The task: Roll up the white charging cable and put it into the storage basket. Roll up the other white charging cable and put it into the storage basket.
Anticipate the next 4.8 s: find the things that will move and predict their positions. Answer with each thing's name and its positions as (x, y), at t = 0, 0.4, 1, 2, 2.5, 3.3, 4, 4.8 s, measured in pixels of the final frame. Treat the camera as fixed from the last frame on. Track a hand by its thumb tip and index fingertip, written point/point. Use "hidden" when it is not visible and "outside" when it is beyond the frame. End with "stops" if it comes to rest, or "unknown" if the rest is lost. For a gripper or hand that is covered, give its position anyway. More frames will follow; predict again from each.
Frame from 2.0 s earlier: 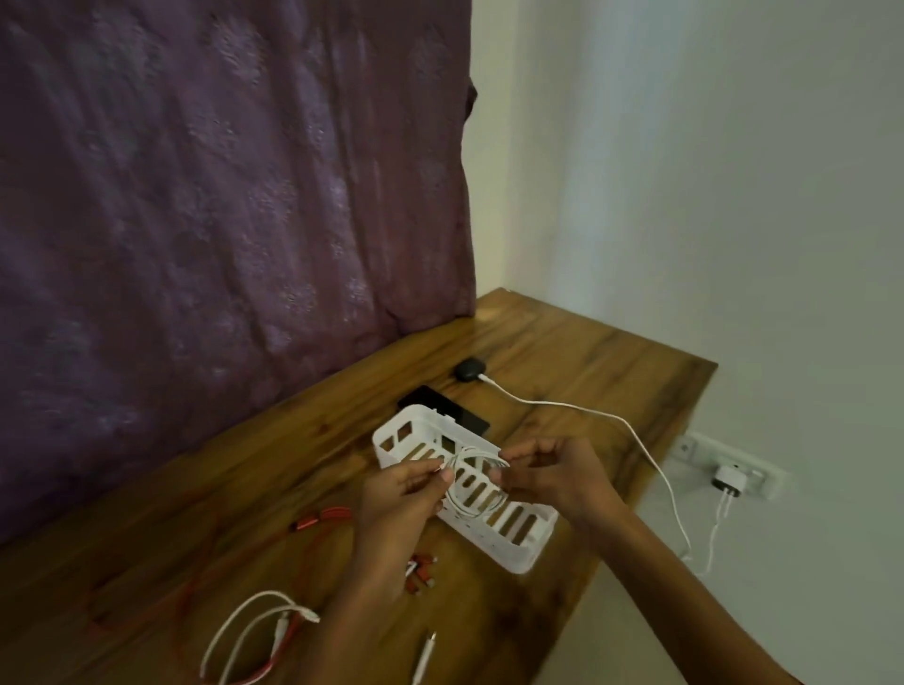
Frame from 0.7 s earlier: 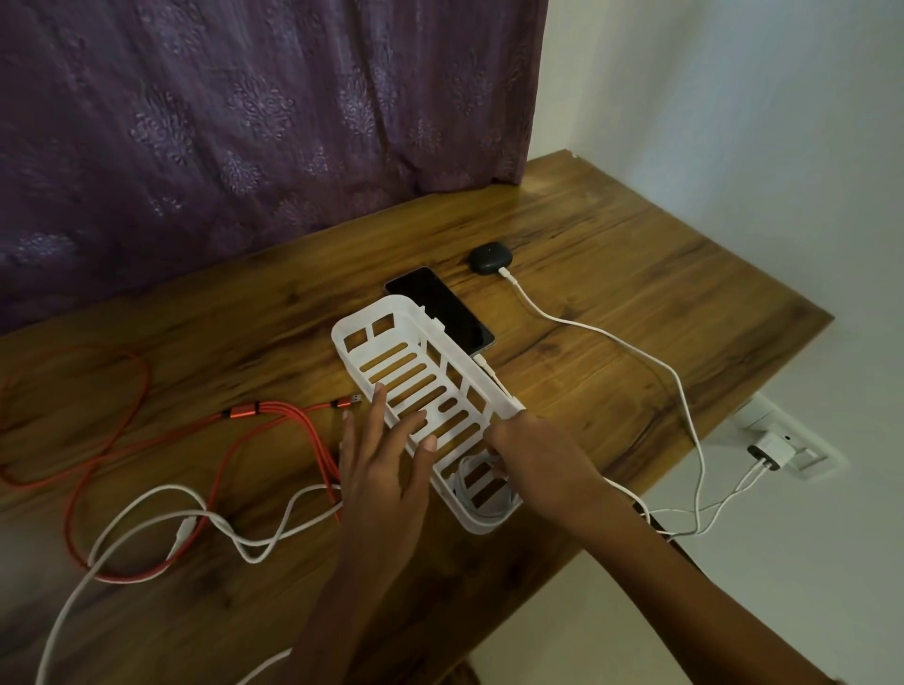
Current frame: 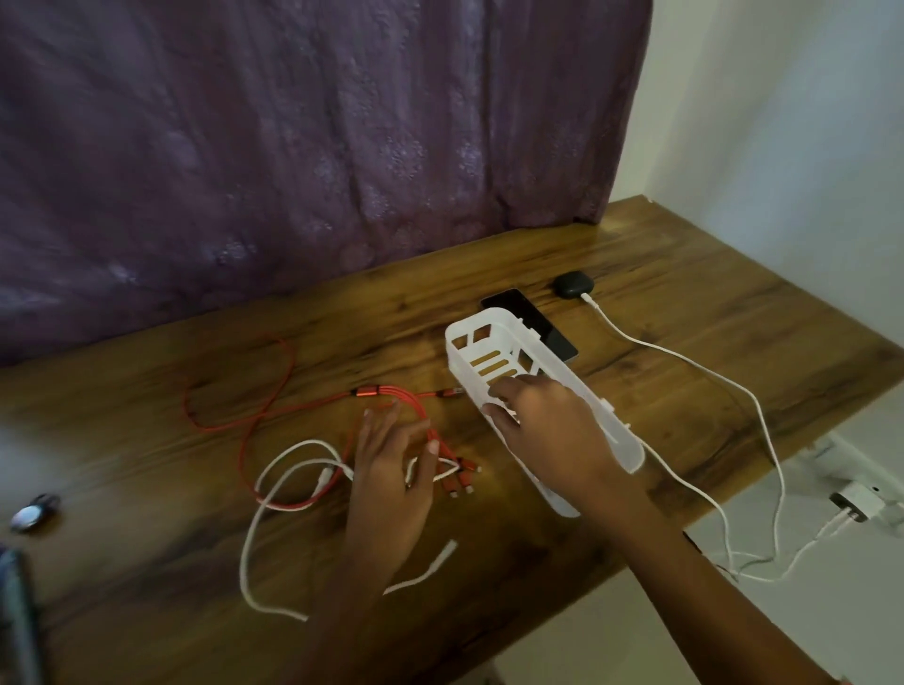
white charging cable: (297, 487) (297, 487) (300, 493) (274, 437) (177, 177) (205, 108) (104, 162) (44, 153)
left hand: (431, 442)/(429, 422) (284, 519)/(299, 503) (251, 554)/(267, 538) outside/(11, 251) outside outside outside outside
right hand: (483, 397)/(485, 380) (371, 564)/(358, 536) (348, 571)/(342, 576) (185, 252)/(152, 259) (83, 138)/(50, 104) outside outside outside

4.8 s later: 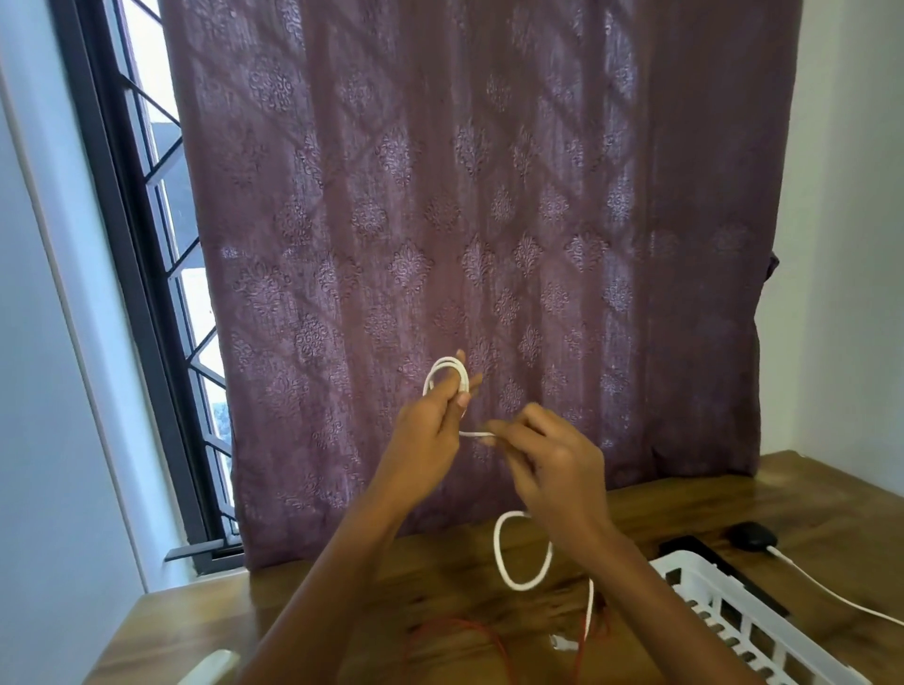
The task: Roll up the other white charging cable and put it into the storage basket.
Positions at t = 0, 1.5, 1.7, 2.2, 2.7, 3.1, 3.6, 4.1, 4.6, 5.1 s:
white charging cable: (473, 431) (515, 409) (524, 397) (540, 365) (533, 374) (532, 360) (504, 395) (500, 412) (485, 411) (433, 409)
left hand: (466, 392)/(476, 369) (460, 354)/(481, 363) (458, 361)/(481, 371) (432, 383)/(458, 394) (477, 389)/(496, 412) (475, 402)/(489, 428) (437, 386)/(455, 391) (456, 404)/(467, 406) (461, 392)/(463, 387) (437, 382)/(445, 357)
right hand: (495, 432)/(482, 420) (488, 445)/(509, 431) (506, 431)/(515, 428) (611, 400)/(599, 401) (615, 382)/(603, 402) (642, 356)/(622, 382) (603, 438)/(597, 469) (554, 394)/(524, 414) (508, 403)/(495, 398) (472, 463)/(469, 453)

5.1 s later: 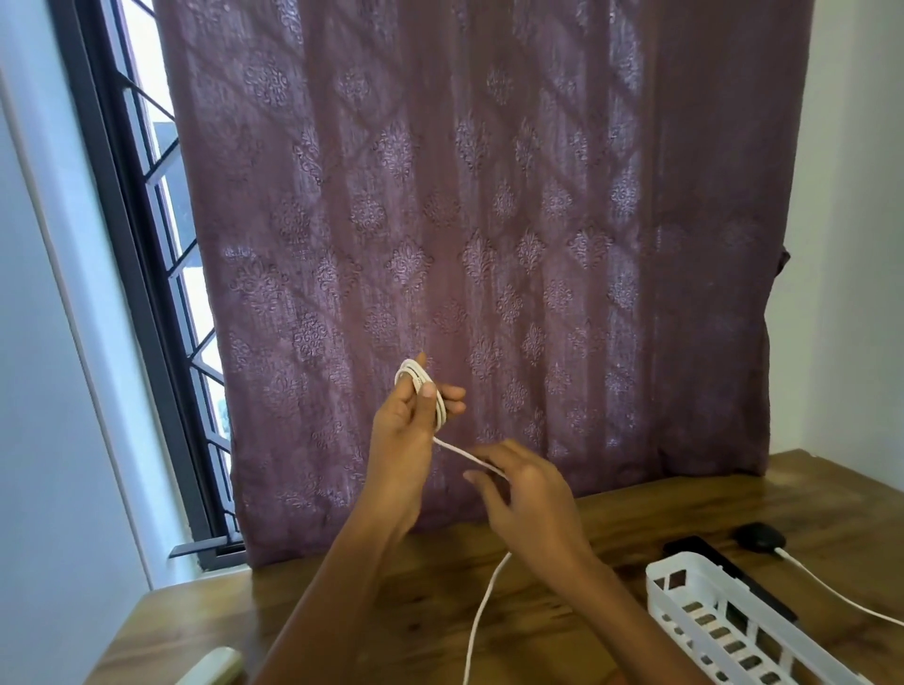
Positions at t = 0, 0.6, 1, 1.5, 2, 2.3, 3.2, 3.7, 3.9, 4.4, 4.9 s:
white charging cable: (428, 410) (491, 441) (512, 445) (516, 419) (518, 422) (531, 422) (574, 425) (593, 441) (603, 447) (601, 446) (613, 434)
left hand: (432, 382)/(439, 357) (480, 405)/(502, 439) (487, 394)/(499, 431) (478, 376)/(498, 403) (489, 379)/(511, 410) (503, 386)/(532, 403) (557, 385)/(583, 407) (570, 405)/(593, 420) (577, 414)/(604, 430) (560, 415)/(582, 427) (556, 413)/(588, 425)
right hand: (469, 464)/(466, 454) (494, 391)/(486, 382) (512, 399)/(514, 407) (534, 417)/(505, 422) (529, 421)/(537, 400) (539, 424)/(543, 403) (582, 417)/(585, 407) (606, 409)/(635, 429) (617, 396)/(647, 424) (650, 404)/(647, 407) (695, 386)/(671, 396)

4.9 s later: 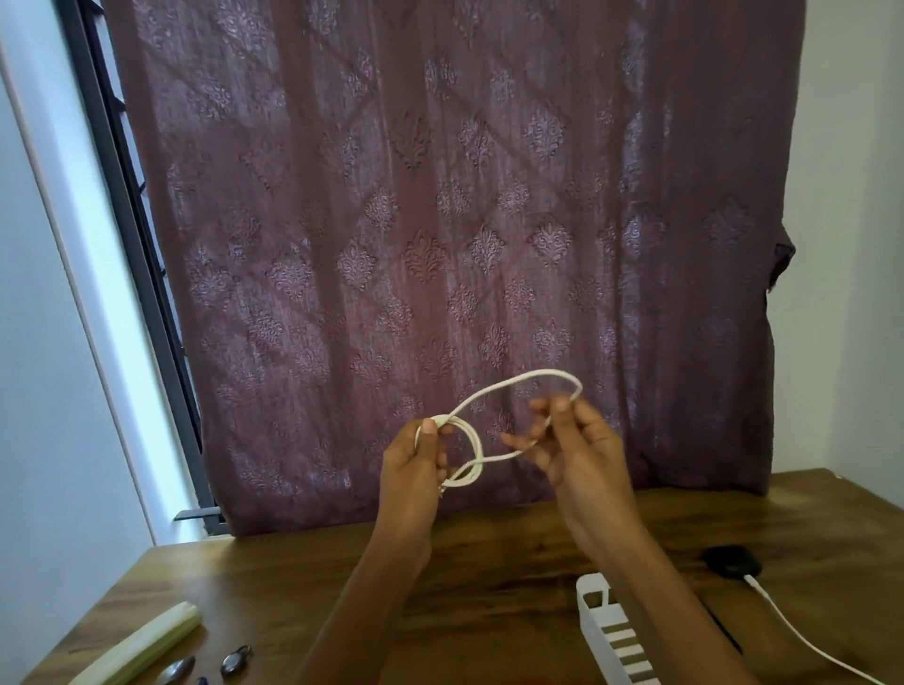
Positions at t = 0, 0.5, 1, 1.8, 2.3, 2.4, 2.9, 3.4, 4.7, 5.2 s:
white charging cable: (470, 442) (434, 455) (419, 463) (462, 468) (480, 461) (481, 459) (479, 455) (485, 463) (466, 461) (471, 444)
left hand: (425, 417)/(458, 431) (401, 431)/(433, 445) (380, 432)/(412, 445) (438, 437)/(476, 450) (478, 435)/(502, 407) (479, 430)/(497, 411) (473, 412)/(488, 426) (461, 420)/(473, 438) (448, 425)/(463, 433) (436, 409)/(454, 412)
right hand: (553, 398)/(527, 407) (574, 373)/(555, 376) (455, 481)/(486, 402) (477, 454)/(473, 448) (493, 445)/(470, 447) (494, 436)/(469, 442) (500, 424)/(473, 446) (502, 438)/(499, 443) (479, 446)/(481, 473) (494, 458)/(481, 437)

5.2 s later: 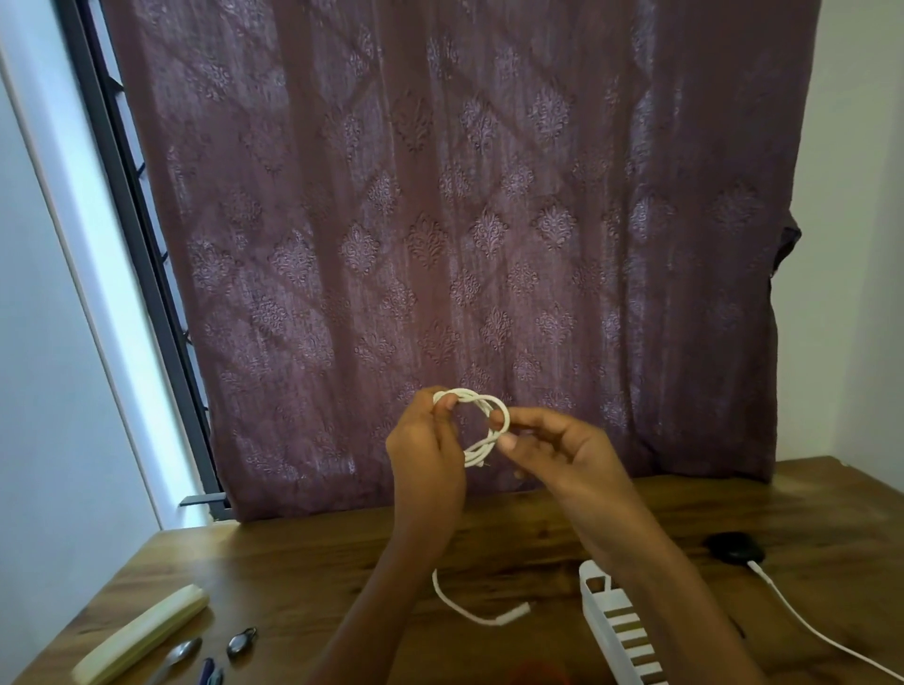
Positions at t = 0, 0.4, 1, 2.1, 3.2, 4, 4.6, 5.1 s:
white charging cable: (475, 428) (485, 449) (482, 418) (505, 464) (521, 470) (519, 463) (549, 511) (524, 477)
left hand: (439, 393)/(457, 396) (460, 415)/(477, 420) (441, 392)/(464, 393) (484, 430)/(509, 428) (510, 446)/(533, 419) (495, 428)/(509, 444) (528, 468)/(552, 474) (509, 439)/(530, 439)
right hand: (498, 442)/(485, 421) (535, 399)/(525, 431) (546, 414)/(523, 422) (524, 426)/(518, 414) (527, 450)/(535, 439) (525, 469)/(525, 459) (556, 484)/(562, 518) (564, 457)/(562, 462)

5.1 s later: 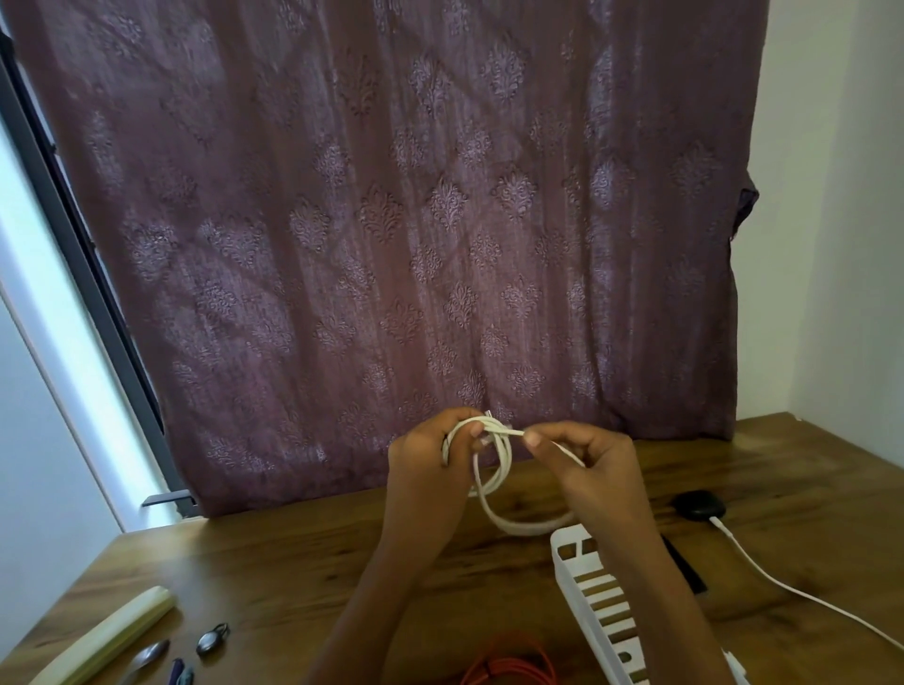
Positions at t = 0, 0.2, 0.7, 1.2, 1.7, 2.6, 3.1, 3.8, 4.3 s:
white charging cable: (483, 455) (480, 453) (517, 469) (489, 450) (467, 463) (442, 468) (423, 471) (442, 486) (452, 499)
left hand: (467, 417)/(489, 415) (461, 419)/(483, 416) (505, 446)/(530, 419) (473, 427)/(482, 401) (457, 442)/(472, 424) (430, 452)/(437, 426) (413, 448)/(421, 426) (432, 487)/(437, 457) (433, 470)/(450, 455)
right hand: (524, 431)/(521, 437) (524, 428)/(524, 431) (531, 425)/(521, 423) (501, 426)/(485, 416) (477, 452)/(481, 436) (450, 467)/(446, 477) (455, 449)/(450, 464) (480, 472)/(460, 464) (480, 464)/(477, 460)

